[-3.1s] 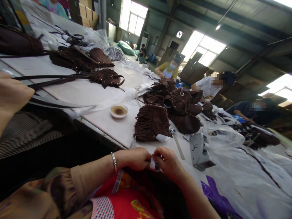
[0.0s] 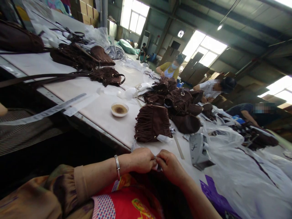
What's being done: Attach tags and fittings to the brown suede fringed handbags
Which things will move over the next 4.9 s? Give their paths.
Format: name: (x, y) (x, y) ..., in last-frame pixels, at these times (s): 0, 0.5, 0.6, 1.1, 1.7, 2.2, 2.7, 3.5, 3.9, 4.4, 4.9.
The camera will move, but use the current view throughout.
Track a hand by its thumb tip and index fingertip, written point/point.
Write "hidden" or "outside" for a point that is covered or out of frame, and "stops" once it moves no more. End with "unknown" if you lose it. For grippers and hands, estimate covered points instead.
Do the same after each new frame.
coiled strap in plastic sleeve: (158, 165) (155, 159) (155, 157) (158, 155) (159, 149) (166, 153) (168, 155) (167, 155) (165, 154) (165, 155) (164, 156)
left hand: (156, 163)/(151, 167) (155, 165)/(152, 166) (155, 163)/(151, 166) (156, 160)/(152, 164) (163, 153)/(155, 158) (167, 158)/(164, 162) (170, 161)/(168, 163) (169, 161)/(165, 164) (164, 161)/(164, 161) (162, 163)/(161, 162) (161, 164)/(160, 163)
right hand: (157, 158)/(158, 165) (156, 160)/(157, 165) (157, 160)/(157, 165) (159, 165)/(155, 158) (166, 162)/(161, 154) (228, 159)/(222, 160) (215, 157)/(213, 159) (192, 170)/(189, 175) (170, 166)/(165, 166) (167, 163)/(167, 173) (166, 162)/(165, 169)

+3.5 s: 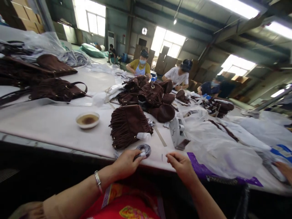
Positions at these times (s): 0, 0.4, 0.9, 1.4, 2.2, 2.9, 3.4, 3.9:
coiled strap in plastic sleeve: (143, 151) (142, 150) (143, 151) (142, 153) (142, 151) (141, 150) (140, 149) (146, 160)
left hand: (145, 156)/(144, 160) (142, 159)/(143, 158) (141, 161)/(141, 160) (140, 162)/(140, 161) (139, 160)/(141, 159) (140, 154)/(137, 161) (140, 153)/(137, 160) (136, 160)/(134, 149)
right hand: (168, 156)/(168, 161) (147, 160)/(144, 162) (145, 159)/(147, 168) (144, 158)/(146, 165) (143, 160)/(142, 162) (142, 155)/(141, 159) (141, 155)/(140, 157) (148, 156)/(148, 161)

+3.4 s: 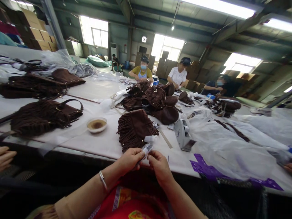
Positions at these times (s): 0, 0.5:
coiled strap in plastic sleeve: (147, 150) (153, 160)
left hand: (147, 153)/(145, 160) (143, 159)/(141, 150)
right hand: (148, 155)/(147, 157) (154, 156)/(155, 161)

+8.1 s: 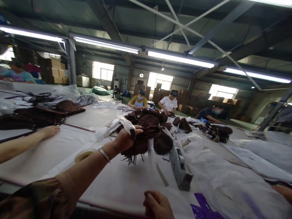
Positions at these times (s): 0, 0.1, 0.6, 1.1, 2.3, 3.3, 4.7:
brown suede fringed handbag: (139, 141) (143, 145) (141, 152) (143, 143) (145, 153) stops
bag strap in plastic sleeve: (127, 126) (125, 137) (119, 161) (114, 159) (124, 182) (134, 187) (128, 193)
left hand: (135, 137)/(142, 133) (136, 145)/(142, 142) (136, 158)/(139, 152) (133, 151)/(131, 148) (116, 191)/(114, 193) (126, 202)/(125, 207) (122, 193)/(127, 192)

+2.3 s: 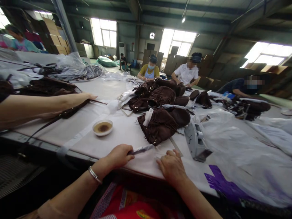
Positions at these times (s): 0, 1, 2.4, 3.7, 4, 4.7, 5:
bag strap in plastic sleeve: (139, 150) (149, 156) (144, 159) (139, 158) (138, 157) (141, 154) (141, 154)
left hand: (132, 157)/(131, 158) (143, 167)/(142, 170) (138, 159)/(143, 158) (136, 155)/(137, 159) (137, 155)/(138, 156) unknown
right hand: (158, 161)/(160, 166) (160, 149)/(156, 146) (148, 156)/(145, 156) (143, 158)/(144, 157) (142, 161)/(142, 162) (142, 158)/(143, 158) (141, 157)/(141, 159)

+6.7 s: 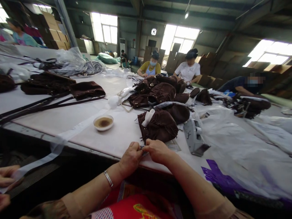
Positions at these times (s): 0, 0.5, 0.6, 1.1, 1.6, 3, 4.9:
left hand: (142, 154)/(143, 156) (142, 155)/(143, 158) (141, 155)/(142, 158) (140, 155)/(141, 158) (141, 156)/(142, 158) (140, 150)/(140, 151) (139, 150)/(139, 152)
right hand: (150, 151)/(146, 153) (151, 152)/(144, 153) (150, 155)/(144, 155) (147, 155)/(146, 155) (149, 159)/(142, 155) (171, 147)/(168, 143) unknown

